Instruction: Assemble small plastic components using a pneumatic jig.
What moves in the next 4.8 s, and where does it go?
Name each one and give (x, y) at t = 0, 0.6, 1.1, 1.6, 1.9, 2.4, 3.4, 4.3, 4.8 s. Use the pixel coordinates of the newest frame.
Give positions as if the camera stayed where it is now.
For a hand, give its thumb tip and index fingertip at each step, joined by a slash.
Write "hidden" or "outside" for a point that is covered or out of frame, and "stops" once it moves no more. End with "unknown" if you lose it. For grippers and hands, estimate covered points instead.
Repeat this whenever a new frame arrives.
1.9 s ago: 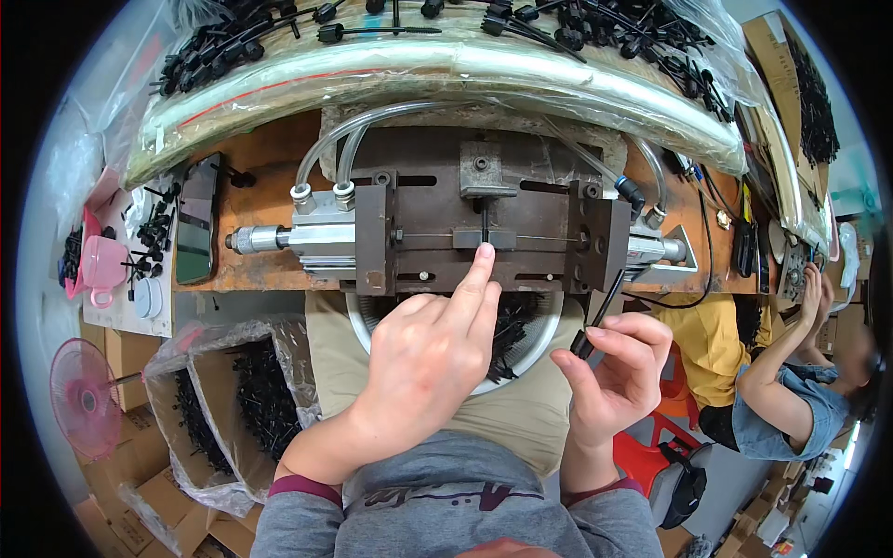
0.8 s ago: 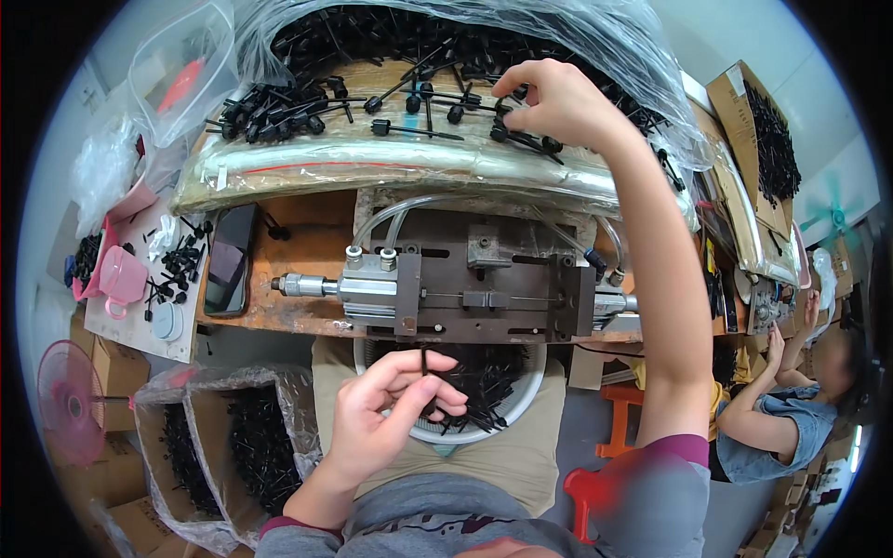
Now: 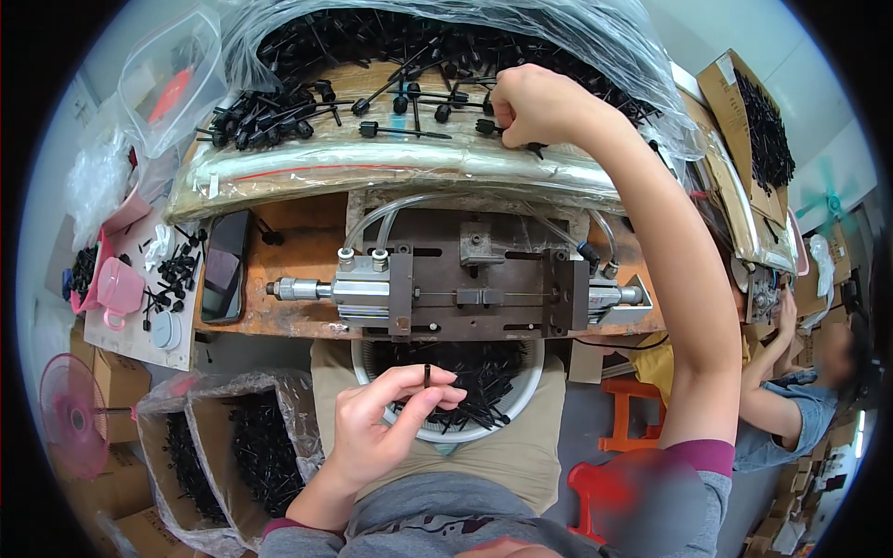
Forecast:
black plastic wand with cap: (427, 379) (381, 370) (412, 402) (445, 473) (446, 480) (442, 489) hidden (476, 387) (499, 408)
black plastic wand with cap: (494, 106) (534, 65) (480, 380) (502, 362) (502, 371) (497, 385) (480, 297) (475, 287) hidden
left hand: (433, 390)/(442, 372) (427, 375)/(417, 336) (473, 401)/(472, 357) (471, 442)/(480, 418) (466, 442)/(472, 421) (459, 448)/(464, 431) (477, 372)/(477, 350) (476, 359)/(474, 342) (492, 390)/(520, 348)
right hand: (520, 143)/(518, 126) (515, 87)/(518, 76) (489, 369)/(485, 334) (517, 328)/(504, 334) (511, 331)/(499, 341) (502, 357)/(496, 362) (537, 363)/(537, 339) outside/(599, 552) (512, 406)/(517, 386)

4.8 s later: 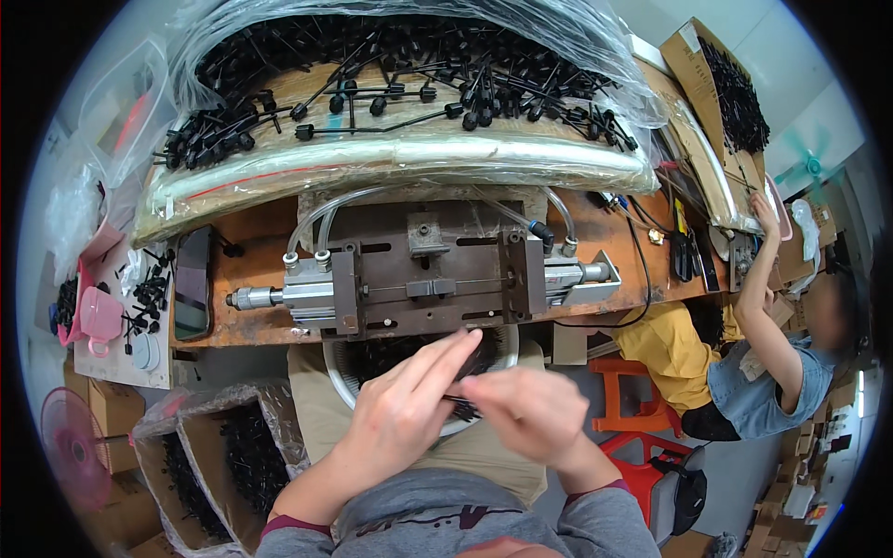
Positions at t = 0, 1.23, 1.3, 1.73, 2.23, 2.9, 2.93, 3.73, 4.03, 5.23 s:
bunch of black plastic wands: hidden (481, 106) (474, 105) (462, 100) (460, 63) (536, 63) (538, 63) (502, 190) (473, 292) (555, 311)
left hand: (453, 382)/(475, 336) (425, 411)/(427, 386) (425, 412)/(431, 391) (417, 415)/(417, 396) (422, 428)/(416, 402) (456, 398)/(459, 366) (456, 397)/(459, 363) (397, 298)/(351, 237) (442, 361)/(431, 324) (440, 367)/(436, 340)
right hand: (471, 398)/(471, 376) (507, 94)/(467, 77) (509, 98)/(467, 86) (481, 116)/(456, 87) (456, 87)/(454, 51) (501, 63)/(499, 54) (501, 64)/(499, 55) (502, 194)/(481, 170) (466, 304)/(451, 273) (535, 317)/(540, 282)

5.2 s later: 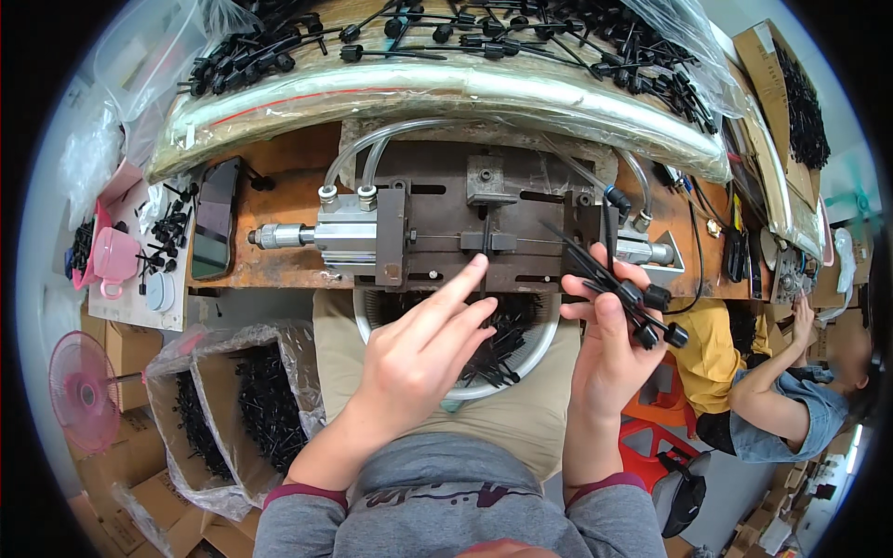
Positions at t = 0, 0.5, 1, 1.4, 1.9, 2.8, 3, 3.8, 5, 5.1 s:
bunch of black plastic wands: (621, 290) (616, 325) (542, 358) (582, 354) (612, 343) (581, 358) (591, 346) (546, 336) (564, 315) (562, 315)
black plastic wand with cap: hidden hidden hidden (489, 265) (488, 236) hidden hidden hidden hidden hidden
black plastic wand with cap: hidden hidden hidden hidden hidden hidden hidden (514, 354) (494, 322) (499, 319)
left hand: (484, 333)/(485, 303) (484, 312)/(487, 289) (522, 377)/(526, 326) (489, 354)/(499, 312) (481, 314)/(488, 289) (492, 343)/(493, 310) (487, 323)/(488, 298) (505, 398)/(518, 353) (481, 375)/(483, 326) (474, 384)/(476, 328)
right hand: (601, 295)/(610, 255) (574, 315)/(603, 293) (529, 351)/(535, 319) (551, 322)/(560, 309) (583, 326)/(606, 311) (550, 324)/(559, 310) (551, 325)/(575, 314) (537, 329)/(541, 297) (532, 326)/(545, 327) (528, 326)/(540, 328)

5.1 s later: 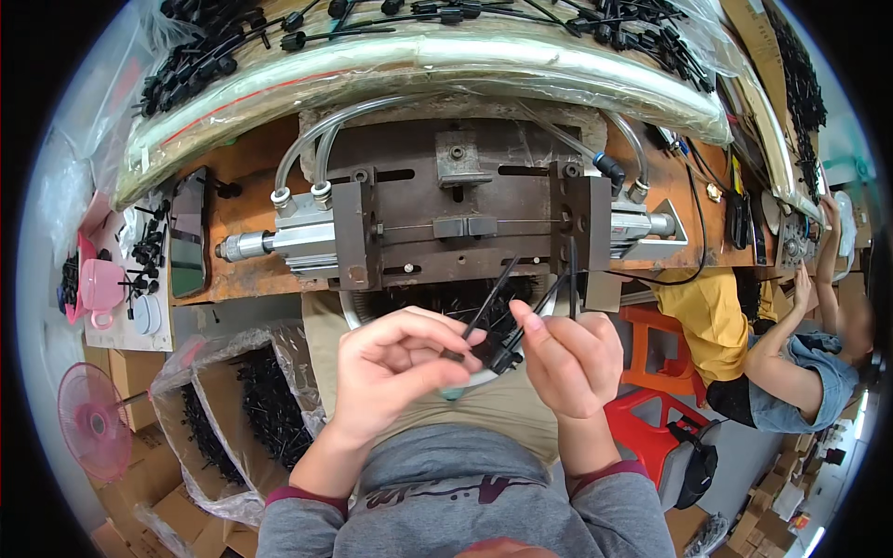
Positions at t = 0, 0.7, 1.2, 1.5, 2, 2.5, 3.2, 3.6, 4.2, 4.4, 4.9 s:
black plastic wand with cap: (483, 312) (467, 231) (467, 219) (468, 252) hidden hidden hidden hidden hidden hidden hidden
black plastic wand with cap: hidden (616, 281) (614, 313) (534, 281) (463, 219) (463, 216) hidden hidden hidden hidden hidden
black plastic wand with cap: hidden hidden hidden (473, 378) hidden hidden (382, 366) (437, 347) (53, 194) hidden hidden
left hand: (461, 384)/(458, 324) (461, 314)/(464, 289) (468, 302)/(469, 277) (467, 344)/(464, 312) outside outside (340, 365)/(395, 323) (432, 344)/(471, 361) (89, 176)/(108, 140) unknown
right hand: (519, 314)/(530, 319) (558, 325)/(598, 276) (562, 345)/(610, 330) (516, 338)/(522, 309) (473, 302)/(471, 283) (481, 302)/(474, 283) (464, 368)/(465, 349) (503, 314)/(475, 301) (538, 312)/(520, 293) (536, 329)/(524, 305) (495, 354)/(491, 332)

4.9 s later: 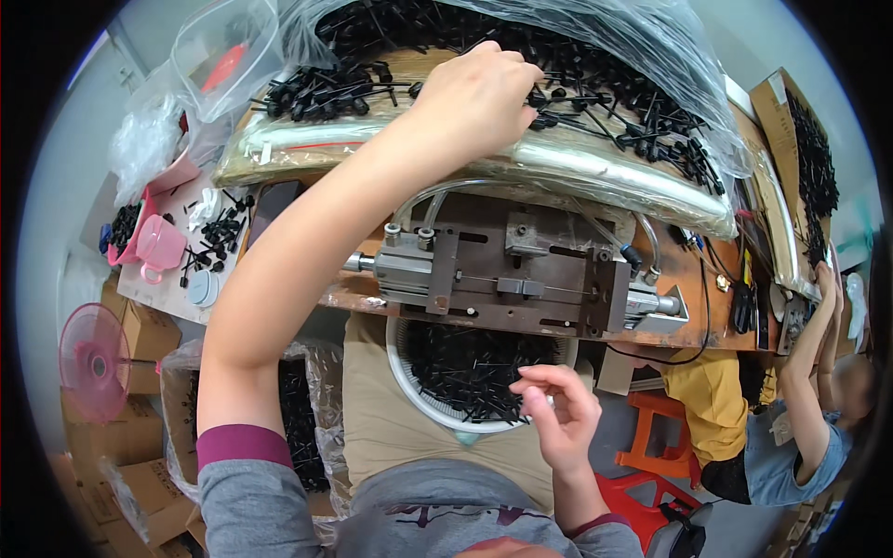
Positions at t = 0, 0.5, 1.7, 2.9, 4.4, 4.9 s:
bunch of black plastic wands: hidden hidden (480, 59) (424, 338) (472, 380) (454, 396)
black plastic wand with cap: hidden hidden hidden (561, 340) (522, 298) hidden
left hand: (522, 111)/(534, 76) (499, 105)/(508, 82) (497, 66)/(475, 59) (458, 321)/(468, 327) (491, 370)/(511, 334) (482, 358)/(498, 324)
right hand: (523, 391)/(524, 372) (516, 410)/(530, 368) (502, 415)/(506, 383) (529, 380)/(547, 362) (498, 388)/(517, 346) (517, 360)/(530, 341)

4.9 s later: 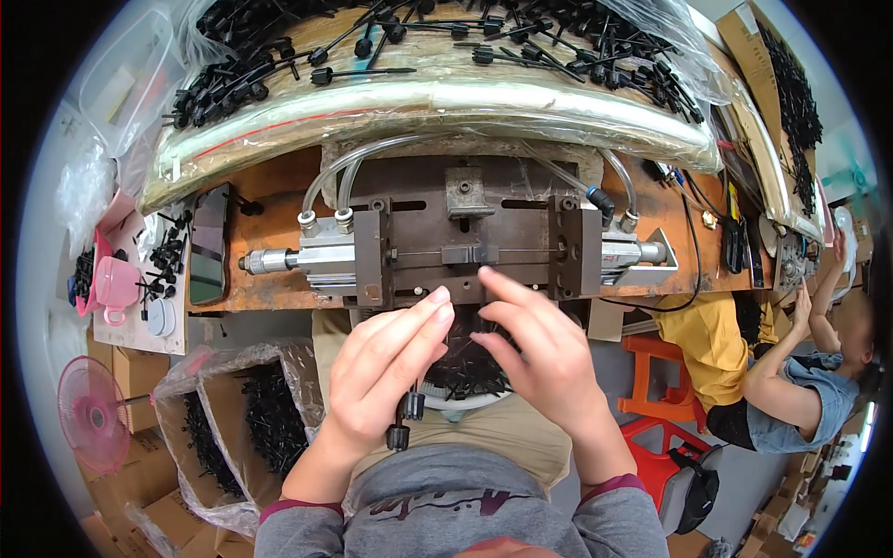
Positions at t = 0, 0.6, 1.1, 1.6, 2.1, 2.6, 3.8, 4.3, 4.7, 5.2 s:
black plastic wand with cap: (484, 279) (469, 246) hidden hidden hidden hidden hidden hidden hidden hidden
black plastic wand with cap: hidden hidden (496, 286) (470, 244) (460, 270) hidden hidden hidden hidden hidden
black plastic wand with cap: hidden hidden (406, 386) (388, 388) (371, 345) (453, 268) (464, 253) hidden hidden hidden
bunch of black plastic wands: hidden hidden hidden hidden hidden (532, 35) (531, 280) (556, 332) (567, 350) (534, 340)
black plastic wand with cap: hidden hidden hidden hidden hidden hidden (477, 286) (467, 251) (470, 248) (475, 290)
left hand: (437, 345)/(444, 307) (433, 336)/(434, 293) (447, 339)/(426, 268) (438, 342)/(406, 270) (450, 404)/(414, 323) (467, 353)/(466, 312) (488, 348)/(478, 290) (470, 338)/(471, 308) (469, 323)/(474, 298) (477, 384)/(490, 342)
right hand: (482, 338)/(493, 316) (481, 333)/(482, 307) (491, 343)/(500, 315) (489, 328)/(483, 303) (546, 150)/(552, 126) (541, 55)/(543, 25) (546, 265)/(538, 221) (556, 302)/(549, 272) (565, 313)/(562, 294) (533, 330)/(532, 299)

